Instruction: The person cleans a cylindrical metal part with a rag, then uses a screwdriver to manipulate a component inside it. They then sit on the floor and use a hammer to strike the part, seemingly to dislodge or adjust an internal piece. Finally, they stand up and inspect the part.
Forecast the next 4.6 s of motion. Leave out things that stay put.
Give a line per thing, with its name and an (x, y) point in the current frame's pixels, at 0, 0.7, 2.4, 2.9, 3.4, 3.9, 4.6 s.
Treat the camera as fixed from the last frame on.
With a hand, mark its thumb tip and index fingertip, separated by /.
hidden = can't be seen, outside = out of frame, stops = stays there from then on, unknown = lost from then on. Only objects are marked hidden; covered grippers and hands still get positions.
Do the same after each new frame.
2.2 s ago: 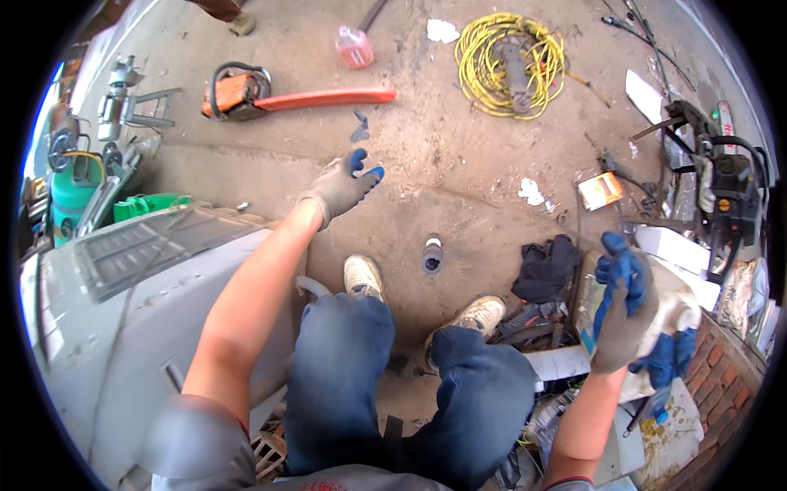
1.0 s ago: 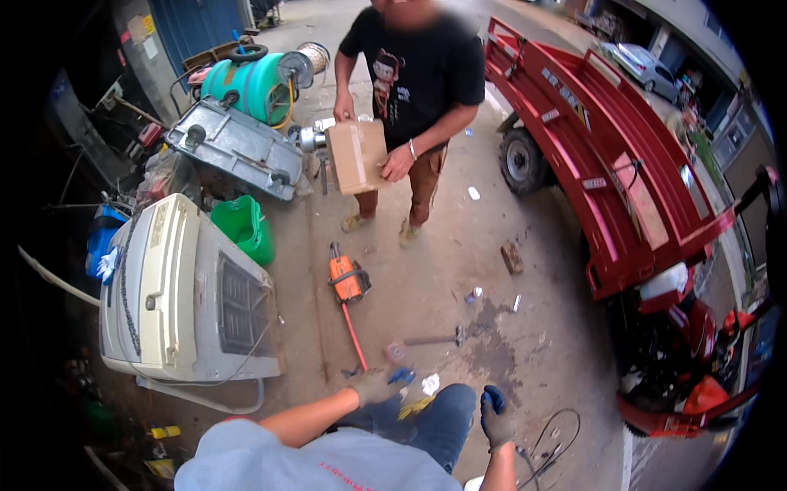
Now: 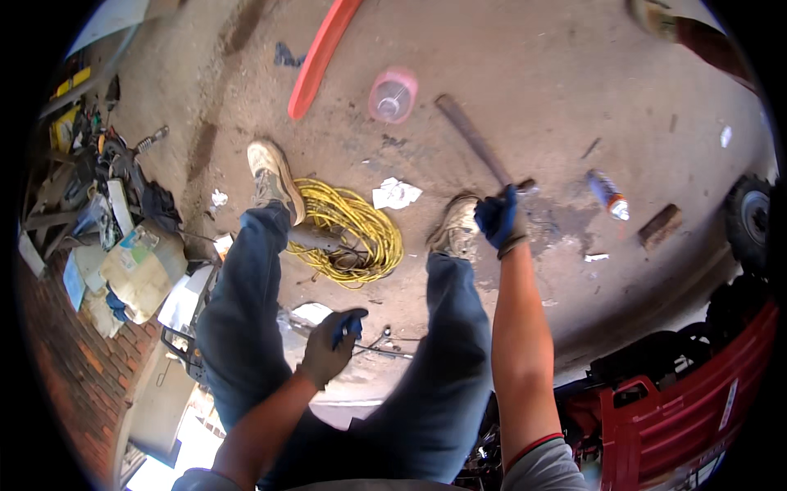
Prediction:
ball-peen hammer with wooden handle: (489, 157) (533, 249) (197, 92) (200, 49) stops
thin metal screwdriver shaft: hidden hidden (87, 221) (82, 214) (86, 185) (90, 182) (95, 182)
left hand: (356, 331)/(362, 314) (402, 365)/(401, 351) (86, 223)/(86, 210) (77, 216)/(84, 200) (94, 200)/(92, 188) (98, 193)/(92, 181) (105, 194)/(94, 182)
right hand: (510, 184)/(486, 194) (529, 239)/(525, 252) (195, 112)/(205, 106) (200, 61)/(206, 49) (195, 64)/(201, 50) (198, 65)/(204, 51) (197, 70)/(203, 56)

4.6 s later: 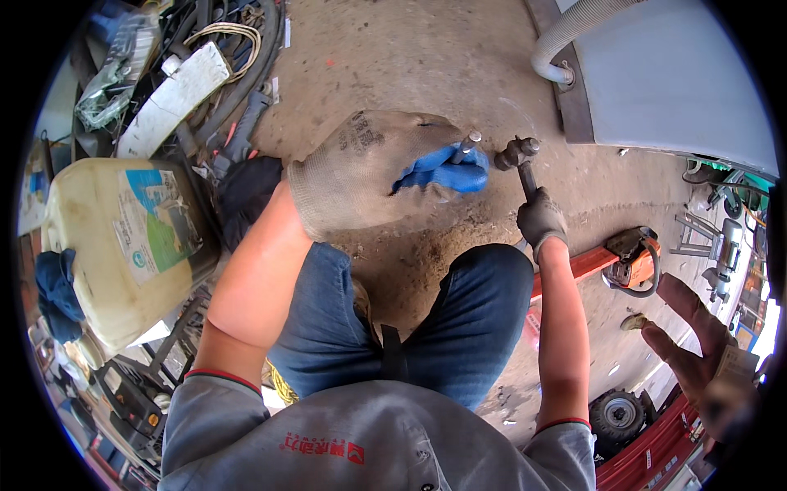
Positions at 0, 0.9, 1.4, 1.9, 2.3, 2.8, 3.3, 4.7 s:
ball-peen hammer with wooden handle: (528, 179) (525, 170) (711, 241) (647, 240) (658, 251) hidden (743, 270) (629, 253)
thin metal screwdriver shaft: (465, 149) (488, 166) (492, 168) (491, 166) (490, 165) (489, 163) (481, 161) (465, 137)
left hand: (426, 185)/(463, 142) (429, 193)/(472, 148) (445, 204)/(475, 151) (448, 198)/(473, 153) (470, 209)/(475, 152) (470, 212)/(473, 145) (466, 204)/(465, 148) (454, 182)/(464, 138)
right hand: (529, 207)/(535, 200) (518, 190)/(530, 190) (659, 263)/(668, 238) (626, 298)/(645, 274) (631, 309)/(652, 281) (706, 327)/(731, 281) (693, 316)/(712, 280) (591, 280)/(597, 266)

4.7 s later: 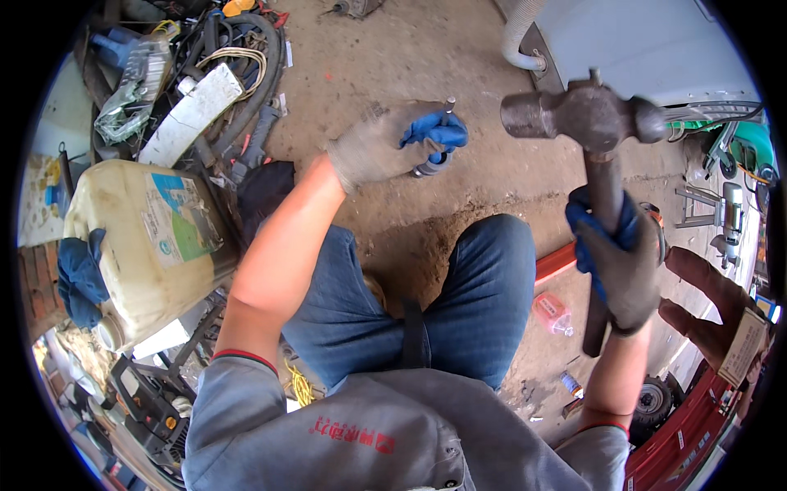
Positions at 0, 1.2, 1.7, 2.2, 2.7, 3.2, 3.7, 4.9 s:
ball-peen hammer with wooden handle: (604, 184) (477, 208) (473, 208) (471, 208) (472, 211) (472, 211) (472, 206) (467, 204)
thin metal screwdriver shaft: (446, 115) (408, 116) (370, 92) (376, 90) (381, 94) stops
left hand: (442, 151)/(448, 118) (440, 131)/(433, 120) (392, 93)/(401, 90) (397, 88)/(407, 91) (398, 88)/(407, 91) (393, 95)/(404, 92) (387, 93)/(397, 94) (388, 91)/(402, 92)
right hand: (574, 214)/(578, 202) (457, 220)/(458, 226) (460, 219)/(453, 222) (459, 218)/(452, 221) (459, 219)/(449, 222) (456, 218)/(449, 222) (454, 215)/(447, 219) (449, 209)/(445, 214)

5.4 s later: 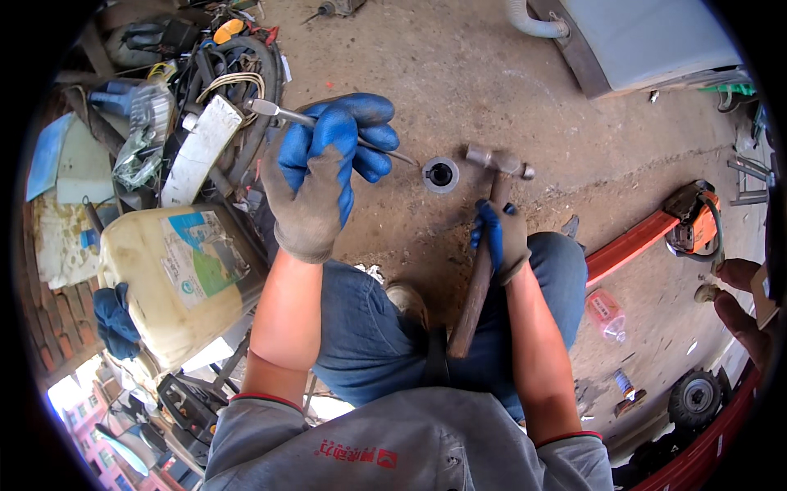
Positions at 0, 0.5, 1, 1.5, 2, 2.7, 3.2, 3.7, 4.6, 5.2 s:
ball-peen hammer with wooden handle: (498, 199) (500, 164) stops
thin metal screwdriver shaft: (330, 128) (321, 129) (327, 134) (317, 137) (307, 148) (288, 136) (385, 110) (520, 148) (519, 183) (508, 208)
cylindrical metal part with spring: (440, 174) (440, 174) (440, 174) (440, 174) (444, 175) (445, 157) (426, 171) (423, 220) (400, 182) (386, 185)
left hand: (336, 121)/(366, 106) (326, 123)/(361, 108) (334, 131)/(363, 114) (305, 122)/(337, 105) (299, 131)/(325, 113) (281, 120)/(305, 109) (385, 105)/(395, 110) (501, 164)/(486, 150) (373, 181)/(381, 156) (367, 186)/(376, 162)
right hand: (484, 198)/(484, 211) (489, 169)/(503, 178) (489, 169)/(502, 176) (476, 181)/(489, 163) (447, 192)/(446, 164) (438, 186)/(455, 179) (424, 208)/(444, 210) (540, 132)/(527, 135) (541, 226)/(536, 191) (525, 251)/(519, 212)

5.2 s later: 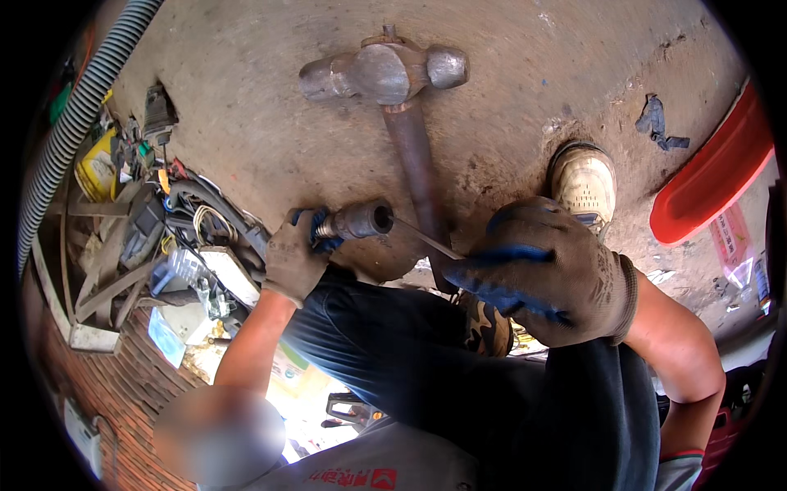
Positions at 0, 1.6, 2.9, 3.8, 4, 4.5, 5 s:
ball-peen hammer with wooden handle: (412, 147) (412, 147) (412, 147) (412, 147) (404, 118) (622, 110) (634, 273)
thin metal screwdriver shaft: (453, 254) (509, 282) (454, 241) (444, 236) (427, 238) (464, 255) (451, 236)
cylindrical metal part with spring: (350, 222) (353, 225) hidden (371, 236) stops
left hand: (334, 241)/(321, 213) (344, 252)/(318, 215) (434, 272)/(446, 237) (434, 221)/(463, 209) (443, 235)/(467, 228) (444, 240)/(466, 245) (438, 225)/(451, 227)
right hand: (512, 309)/(465, 271) (538, 320)/(540, 289) (480, 273)/(471, 247) (478, 243)/(481, 225) (431, 171)/(446, 155) (616, 167)/(619, 126) (621, 294)/(630, 275)

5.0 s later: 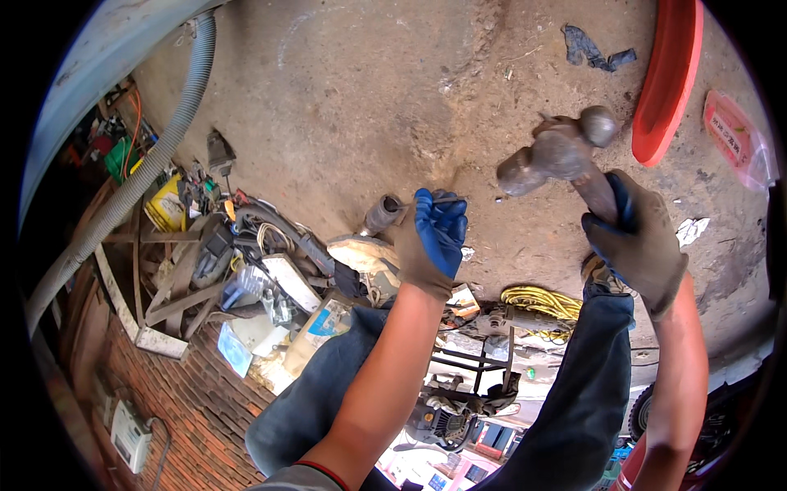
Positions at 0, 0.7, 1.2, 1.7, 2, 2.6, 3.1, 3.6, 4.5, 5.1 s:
ball-peen hammer with wooden handle: (590, 187) (561, 247) (590, 219) (605, 165) (548, 196) (587, 239) (594, 251) (610, 247) (619, 272) (615, 271)
thin metal screwdriver shaft: (434, 204) (445, 221) (444, 216) (439, 220) (441, 216) (450, 258) (393, 261) (334, 210) (341, 207) (339, 195)
left hand: (422, 196)/(432, 196) (441, 208)/(458, 208) (421, 212)/(440, 201) (414, 214)/(429, 203) (427, 211)/(442, 204) (439, 245)/(457, 244) (416, 263)/(415, 249) (352, 212)/(348, 201) (360, 219)/(352, 212) (358, 210)/(355, 204)
right hand: (596, 219)/(601, 197) (572, 273)/(577, 258) (585, 253)/(590, 238) (607, 200)/(613, 168) (573, 223)/(574, 194) (590, 266)/(595, 252) (589, 274)/(597, 262) (608, 272)/(612, 256) (609, 296)/(616, 284) (590, 296)/(593, 290)

